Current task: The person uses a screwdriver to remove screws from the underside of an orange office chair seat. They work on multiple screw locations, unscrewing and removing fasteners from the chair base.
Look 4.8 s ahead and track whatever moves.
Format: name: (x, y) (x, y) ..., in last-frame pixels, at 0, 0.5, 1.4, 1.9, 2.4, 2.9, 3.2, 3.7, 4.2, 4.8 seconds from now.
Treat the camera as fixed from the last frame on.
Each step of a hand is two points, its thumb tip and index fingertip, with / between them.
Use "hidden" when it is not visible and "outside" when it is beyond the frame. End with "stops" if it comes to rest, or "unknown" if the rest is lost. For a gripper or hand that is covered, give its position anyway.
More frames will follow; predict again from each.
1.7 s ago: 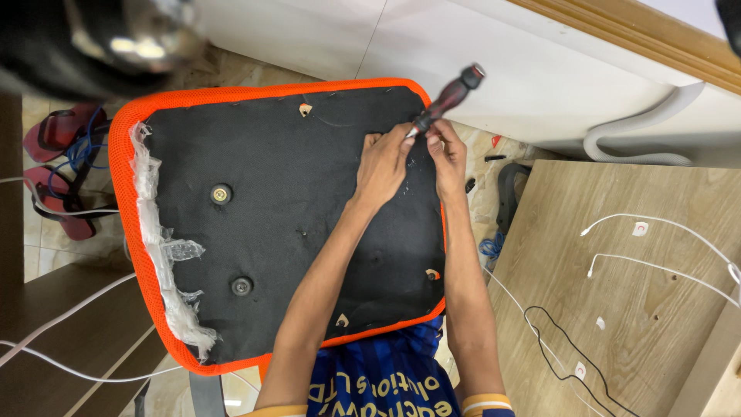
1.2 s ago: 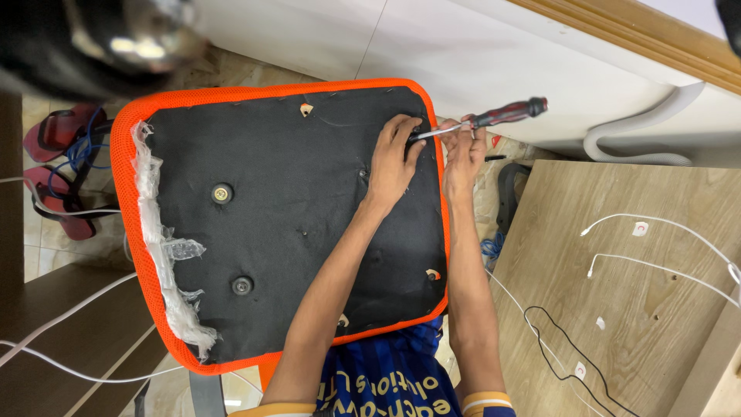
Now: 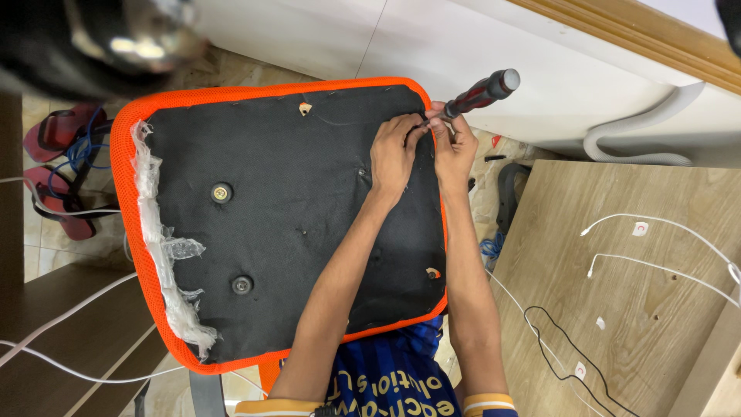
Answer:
red and black screwdriver: (468, 101) (465, 83) (447, 93) (447, 99) (425, 91) (456, 97) (453, 102) (459, 105) (430, 97) (450, 96)
left hand: (420, 129)/(420, 118) (411, 127)/(417, 112) (410, 127)/(412, 112) (410, 122)/(416, 105) (402, 123)/(410, 115) (404, 125)/(417, 106) (413, 125)/(412, 112) (410, 124)/(414, 114) (410, 120)/(414, 108) (414, 125)/(414, 107)
right hand: (433, 118)/(436, 105) (424, 116)/(421, 110) (416, 112)/(416, 111) (417, 113)/(412, 108) (413, 113)/(410, 106) (420, 114)/(416, 104) (414, 112)/(419, 107) (418, 112)/(411, 105) (412, 115)/(412, 108) (420, 110)/(416, 109)

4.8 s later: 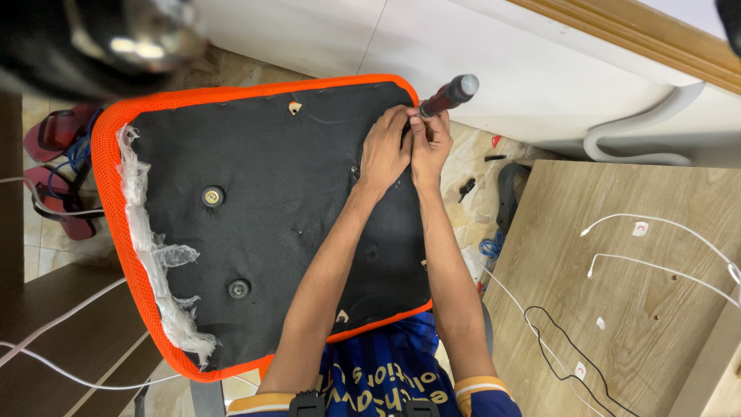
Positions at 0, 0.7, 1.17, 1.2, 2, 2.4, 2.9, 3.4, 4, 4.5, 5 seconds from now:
red and black screwdriver: (443, 100) (443, 100) (446, 104) (447, 103) (442, 94) (436, 105) (434, 95) (424, 93) (427, 91) stops
right hand: (413, 114)/(409, 113) (411, 114)/(415, 112) (415, 117)/(409, 112) (415, 116)/(410, 112) (419, 107)/(422, 92) (423, 116)/(425, 88) (415, 107)/(418, 93) (416, 107)/(405, 93) (408, 107)/(414, 94) (423, 108)/(419, 88) (414, 110)/(426, 89)

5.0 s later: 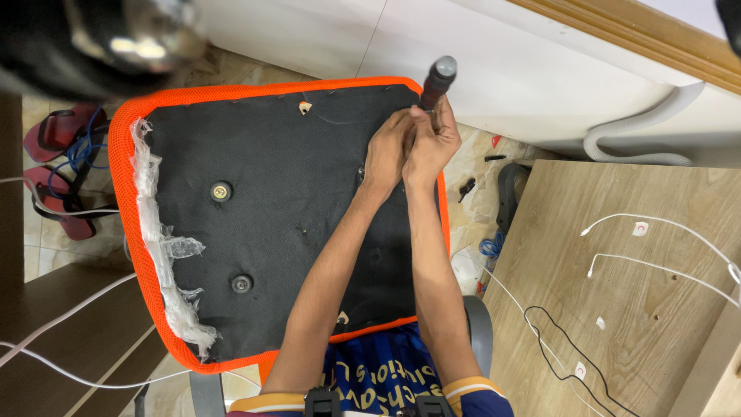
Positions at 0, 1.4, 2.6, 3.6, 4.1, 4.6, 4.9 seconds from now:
red and black screwdriver: (434, 88) (511, 140) (482, 174) (466, 189) (442, 175) (447, 169) (450, 169)
orange chair seat with black underside: (284, 218) (336, 214) (338, 215) (333, 214) stops
left hand: (413, 129)/(416, 110) (417, 167)/(427, 161) (418, 168)/(432, 160) (417, 198)/(426, 183) (407, 192)/(418, 189) (409, 189)/(416, 186) (409, 189)/(413, 185)
right hand: (418, 109)/(430, 88) (499, 156)/(505, 160) (472, 188)/(466, 165) (452, 202)/(439, 186) (440, 192)/(423, 179) (429, 177)/(429, 169) (420, 184)/(440, 172)

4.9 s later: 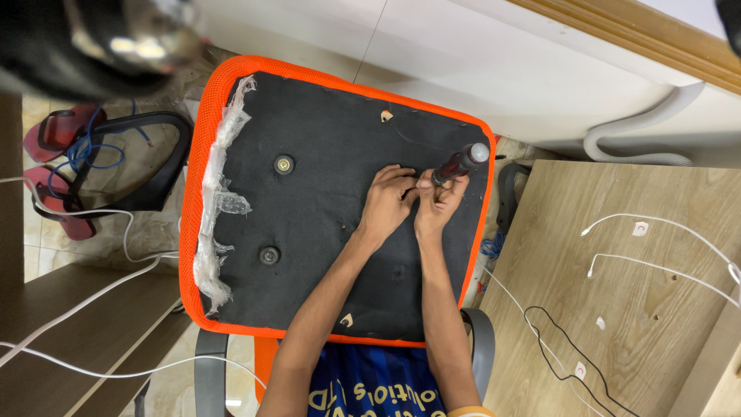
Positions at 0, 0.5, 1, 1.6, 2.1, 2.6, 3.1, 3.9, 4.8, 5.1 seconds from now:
red and black screwdriver: (455, 167) (436, 175) (428, 176) (420, 179) (431, 180) (431, 178) (418, 167) (424, 179) (422, 168) (417, 177)
left hand: (414, 187)/(418, 182) (417, 188)/(412, 186) (410, 190)/(411, 177) stops
right hand: (426, 181)/(445, 170) (424, 180)/(418, 175) (416, 177)/(411, 177) (414, 180)/(409, 178) (412, 182)/(415, 178) (412, 182)/(414, 179) (405, 181)/(404, 176) (409, 183)/(409, 181) (403, 182)/(406, 179) (409, 182)/(403, 181)

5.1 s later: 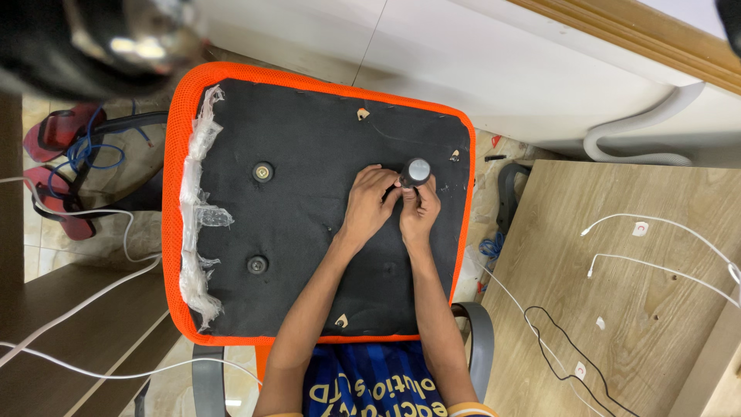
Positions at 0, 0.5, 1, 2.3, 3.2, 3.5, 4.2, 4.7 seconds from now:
red and black screwdriver: (412, 176) (431, 179) (433, 176) (440, 163) (448, 170) (464, 175) (416, 155) (356, 152)
left hand: (401, 186)/(401, 178) (404, 189)/(406, 178) (403, 188)/(405, 179) (402, 183)/(401, 178) (400, 185)/(402, 179) (408, 186)/(399, 182) (390, 190)/(390, 156) (373, 170)/(355, 144)
right hand: (404, 182)/(398, 181) (408, 181)/(408, 179) (409, 180)/(407, 176) (404, 181)/(409, 175) (408, 183)/(407, 180) (409, 179)/(417, 175) (399, 190)/(398, 181) (394, 189)/(404, 176)

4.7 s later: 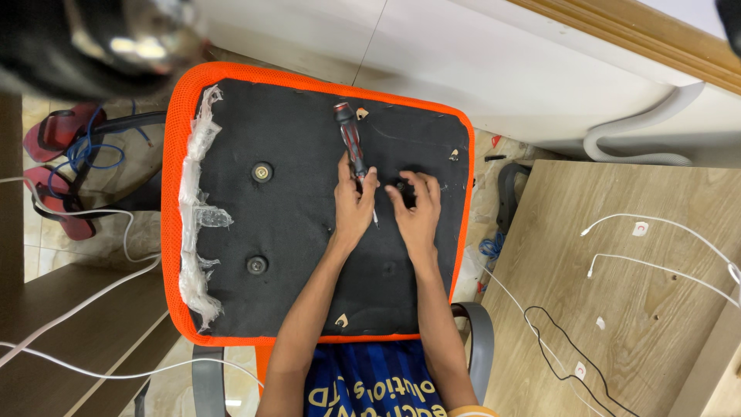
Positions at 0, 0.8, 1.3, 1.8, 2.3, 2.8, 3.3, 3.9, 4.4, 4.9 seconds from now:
red and black screwdriver: (354, 153) (351, 153) (359, 157) (371, 160) (357, 155) (363, 155) (371, 155) (406, 157) (404, 158) (399, 158)
black round spacer with screw: (402, 188) (406, 190) (406, 192) (405, 194) (405, 196) (412, 198) (411, 198) stops
left hand: (372, 171)/(353, 145) (371, 170)/(357, 147) (377, 176)/(362, 154) (386, 181)/(369, 155) (375, 173)/(360, 147) (379, 176)/(364, 150) (385, 175)/(369, 148) (398, 192)/(409, 166) (403, 196)/(406, 179) (401, 192)/(400, 182)
right hand: (393, 190)/(402, 177) (395, 190)/(404, 180) (407, 201)/(396, 192) (414, 207)/(405, 195) (407, 196)/(404, 188) (402, 194)/(415, 190) (406, 202)/(408, 184) (405, 198)/(413, 183) (413, 199)/(413, 185) (405, 193)/(411, 187)

